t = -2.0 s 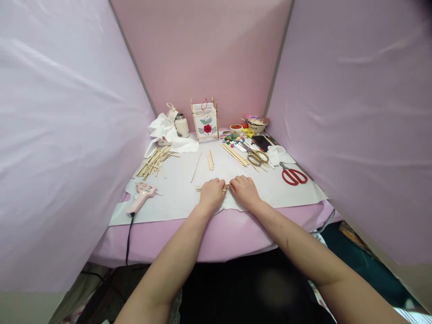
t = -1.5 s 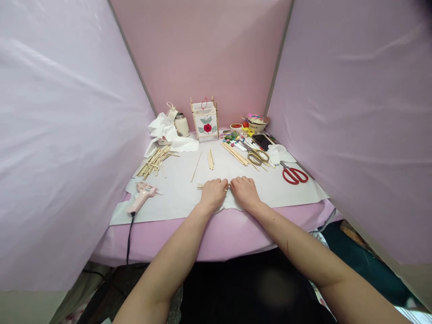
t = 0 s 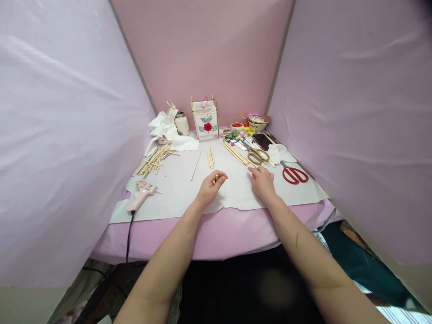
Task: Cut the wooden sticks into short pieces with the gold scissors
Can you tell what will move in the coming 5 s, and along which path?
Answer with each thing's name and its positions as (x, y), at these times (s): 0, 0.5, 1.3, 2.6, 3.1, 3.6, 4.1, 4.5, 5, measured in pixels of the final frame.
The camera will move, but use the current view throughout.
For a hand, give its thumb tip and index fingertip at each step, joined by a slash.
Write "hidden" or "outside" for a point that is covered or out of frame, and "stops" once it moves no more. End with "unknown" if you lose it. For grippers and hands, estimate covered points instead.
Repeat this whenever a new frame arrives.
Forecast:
long wooden stick: (196, 167) (196, 167) (196, 167) (196, 167) (196, 167) (196, 165) (196, 164) (207, 151) (234, 186)
short wooden stick: (215, 181) (215, 178) (220, 174) (213, 171) (195, 165) (197, 163) (200, 162) (202, 160) (230, 187)
short wooden stick: (217, 179) (216, 177) (221, 173) (214, 171) (195, 166) (203, 162) (209, 160) stops
left hand: (225, 177)/(227, 180) (226, 181)/(228, 180) (222, 181)/(226, 181) (220, 175)/(220, 174) (204, 168)/(203, 170) (205, 161)/(204, 162) (196, 168)/(192, 169) (207, 162)/(206, 164) (236, 187)/(235, 186)
right hand: (254, 175)/(248, 171) (214, 182)/(212, 177) (221, 174)/(219, 175) (225, 184)/(227, 184) (226, 184)/(227, 184) (226, 184)/(227, 185) (227, 184)/(227, 186) (227, 180)/(227, 181) (235, 172)/(233, 174)

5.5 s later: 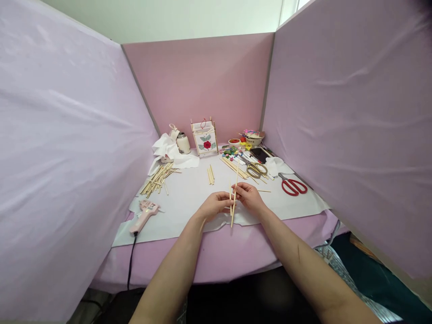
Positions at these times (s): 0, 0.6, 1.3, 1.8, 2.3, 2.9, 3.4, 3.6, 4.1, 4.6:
long wooden stick: (234, 199) (230, 193) (241, 178) (230, 182) (232, 181) (225, 179) (224, 184) (229, 183) (229, 178) (227, 178)
short wooden stick: (230, 203) (228, 199) (233, 194) (231, 195) (231, 195) (229, 193) (228, 206) (231, 198) (229, 192) (230, 197)
right hand: (235, 187)/(232, 188) (237, 187)/(235, 183) (238, 185)/(239, 189) (231, 192)/(231, 195) (231, 193)/(233, 196) (232, 191)/(231, 189) (240, 183)/(234, 188) (240, 183)/(234, 185) (236, 182)/(232, 177) (230, 185)/(230, 188)

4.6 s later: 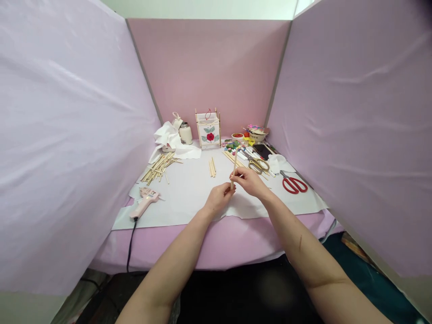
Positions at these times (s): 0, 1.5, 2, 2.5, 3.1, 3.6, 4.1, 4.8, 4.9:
gold scissors: (256, 164) hidden (254, 162) (257, 191) (250, 189) stops
long wooden stick: (234, 169) (225, 172) (224, 169) (225, 172) (226, 171) stops
left hand: (234, 191)/(236, 191) (227, 182)/(230, 182) (227, 182)/(229, 181) (227, 182)/(230, 183) (228, 182)/(230, 185) (228, 182)/(230, 186) (228, 182)/(231, 186) (225, 181)/(230, 181) (223, 181)/(229, 180)

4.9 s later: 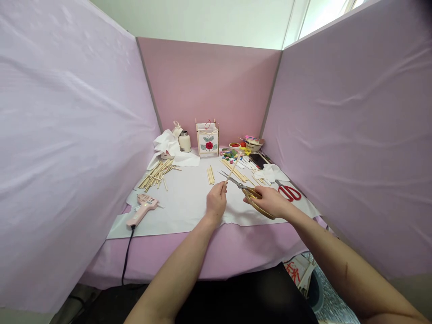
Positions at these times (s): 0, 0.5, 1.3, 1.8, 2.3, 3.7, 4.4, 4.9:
gold scissors: (248, 193) (248, 199) (254, 207) (253, 208) (255, 208) (253, 210) (256, 213) (257, 215)
long wooden stick: (229, 176) (228, 180) (232, 186) (235, 184) (240, 186) (238, 185) (237, 187) (236, 190)
short wooden stick: hidden hidden (220, 199) (228, 189) hidden hidden (230, 193) (224, 195)
left hand: (224, 188)/(229, 187) (224, 186)/(225, 192) (229, 195)/(229, 199) (230, 191)/(231, 192) (233, 195)/(236, 197) (230, 194)/(233, 196) (235, 193)/(234, 199) (233, 195)/(234, 203)
right hand: (245, 199)/(254, 200) (243, 203)/(253, 208) (251, 215)/(258, 219) (248, 212)/(254, 219) (249, 211)/(253, 219) (247, 216)/(257, 223) (252, 220)/(260, 226) (253, 225)/(262, 229)

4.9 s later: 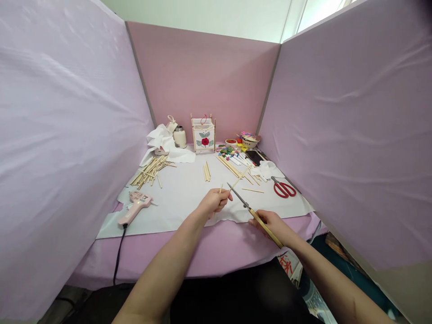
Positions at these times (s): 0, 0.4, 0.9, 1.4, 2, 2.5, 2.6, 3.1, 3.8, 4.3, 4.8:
short wooden stick: (220, 193) (218, 200) (215, 211) (211, 223) (213, 227) (214, 231) (215, 230) (216, 228) (216, 226) hidden hidden
right hand: (249, 222)/(258, 226) (247, 218)/(256, 224) (244, 215)/(253, 222) (246, 219)/(254, 222) (241, 216)/(251, 222) (251, 222)/(261, 224) (250, 218)/(259, 222) (252, 222)/(263, 225) stops

